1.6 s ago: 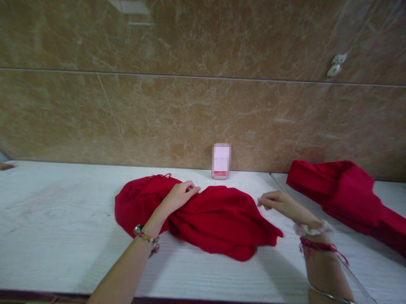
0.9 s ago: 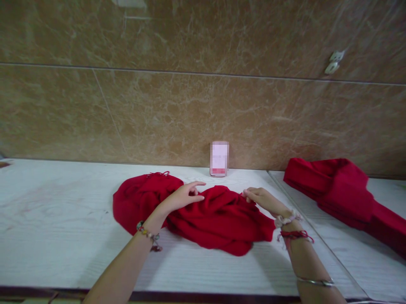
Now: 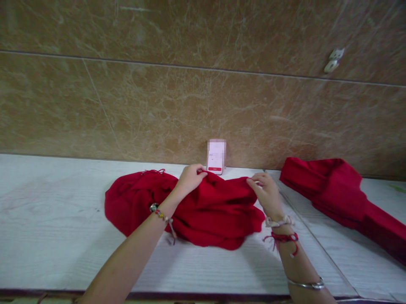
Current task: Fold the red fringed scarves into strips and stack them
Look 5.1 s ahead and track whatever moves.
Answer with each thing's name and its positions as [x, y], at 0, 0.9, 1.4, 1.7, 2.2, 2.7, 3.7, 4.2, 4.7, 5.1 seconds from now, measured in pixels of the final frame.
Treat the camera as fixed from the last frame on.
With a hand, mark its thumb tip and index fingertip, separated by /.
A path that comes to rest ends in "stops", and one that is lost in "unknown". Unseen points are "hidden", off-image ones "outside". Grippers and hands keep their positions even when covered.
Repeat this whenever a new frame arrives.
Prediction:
left hand: [205, 172]/[205, 175] [205, 183]/[208, 183] [198, 181]/[190, 190] [207, 184]/[208, 186] [192, 179]/[189, 184] [211, 187]/[214, 186] [204, 184]/[206, 186] [185, 191]/[181, 196] [190, 182]/[194, 185] [192, 178]/[193, 179]
right hand: [250, 180]/[250, 184] [242, 185]/[242, 189] [246, 185]/[245, 187] [239, 184]/[237, 185] [254, 191]/[258, 201] [238, 189]/[237, 193] [240, 187]/[238, 190] [249, 187]/[251, 195] [229, 192]/[227, 195] [229, 190]/[229, 192]

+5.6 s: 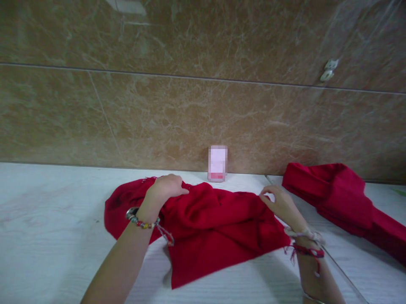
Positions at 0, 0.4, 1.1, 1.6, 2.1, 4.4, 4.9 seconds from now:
red fringed scarf: [200, 226] [200, 226] [200, 221] [200, 225] [199, 225] [184, 235] [174, 230]
left hand: [187, 194]/[180, 195] [191, 189]/[194, 188] [166, 186]/[169, 191] [193, 191]/[193, 192] [193, 206]/[192, 186] [182, 207]/[184, 195] [167, 191]/[166, 179]
right hand: [260, 195]/[261, 195] [238, 196]/[236, 200] [277, 182]/[276, 188] [238, 206]/[233, 207] [269, 210]/[267, 209] [238, 208]/[234, 198] [242, 195]/[247, 189]

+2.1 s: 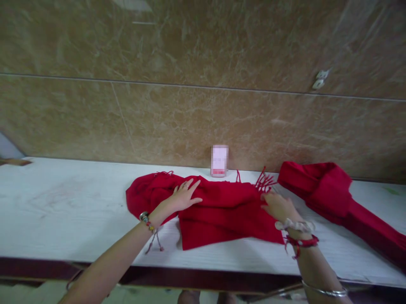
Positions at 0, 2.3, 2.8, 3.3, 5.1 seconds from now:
red fringed scarf: [203, 211] [190, 220] [182, 216] [183, 220] [176, 219]
left hand: [198, 196]/[198, 180] [189, 198]/[190, 188] [175, 184]/[174, 174] [161, 188]/[155, 177] [190, 199]/[191, 187]
right hand: [261, 200]/[259, 200] [236, 199]/[233, 192] [241, 189]/[245, 184] [244, 184]/[251, 181] unknown

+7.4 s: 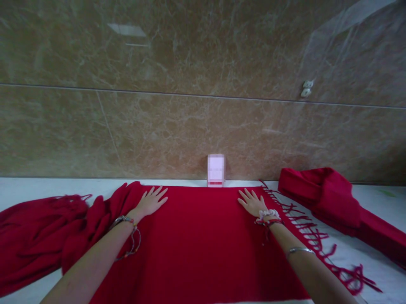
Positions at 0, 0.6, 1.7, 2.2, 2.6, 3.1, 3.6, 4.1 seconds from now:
red fringed scarf: [165, 241] [169, 244] [156, 258] [156, 245] [149, 249] [148, 246] [155, 248] [165, 237]
left hand: [165, 199]/[165, 190] [170, 199]/[173, 190] [159, 244]/[166, 218] [113, 208]/[116, 196] [84, 208]/[90, 196] [130, 219]/[133, 204] [138, 220]/[144, 208] [166, 193]/[169, 187]
right hand: [238, 200]/[238, 191] [245, 202]/[245, 193] [246, 236]/[243, 215] [234, 224]/[233, 205] [238, 224]/[235, 209] [226, 219]/[224, 204] [266, 214]/[260, 205] [241, 199]/[239, 192]

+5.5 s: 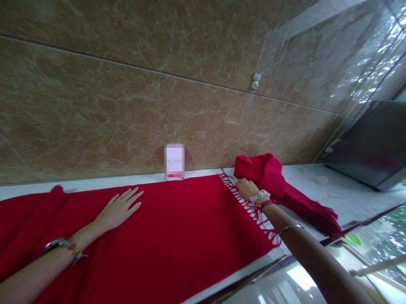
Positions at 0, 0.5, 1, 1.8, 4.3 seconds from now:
red fringed scarf: [114, 247] [118, 246] [119, 243] [117, 241] [125, 235]
left hand: [137, 204]/[141, 193] [137, 203]/[141, 193] [138, 204]/[142, 193] [126, 191]/[129, 183] [125, 191]/[129, 184]

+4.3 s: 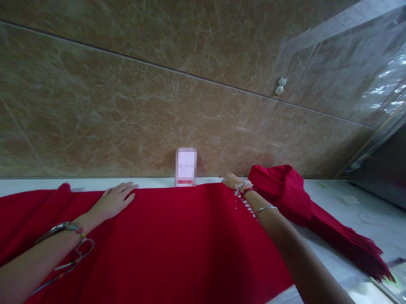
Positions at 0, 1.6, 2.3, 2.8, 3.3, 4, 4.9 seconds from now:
red fringed scarf: [127, 245] outside [51, 256] [38, 263] [35, 259] [11, 286] outside
left hand: [132, 195]/[136, 187] outside [131, 230]/[139, 211] [108, 271]/[129, 242] [71, 279]/[117, 261] outside/[93, 298] outside/[102, 295]
right hand: [220, 180]/[221, 176] [280, 265]/[274, 263] [216, 218]/[213, 206] [247, 223]/[240, 214] [256, 237]/[242, 237] [276, 246]/[265, 248] [293, 246]/[283, 251]

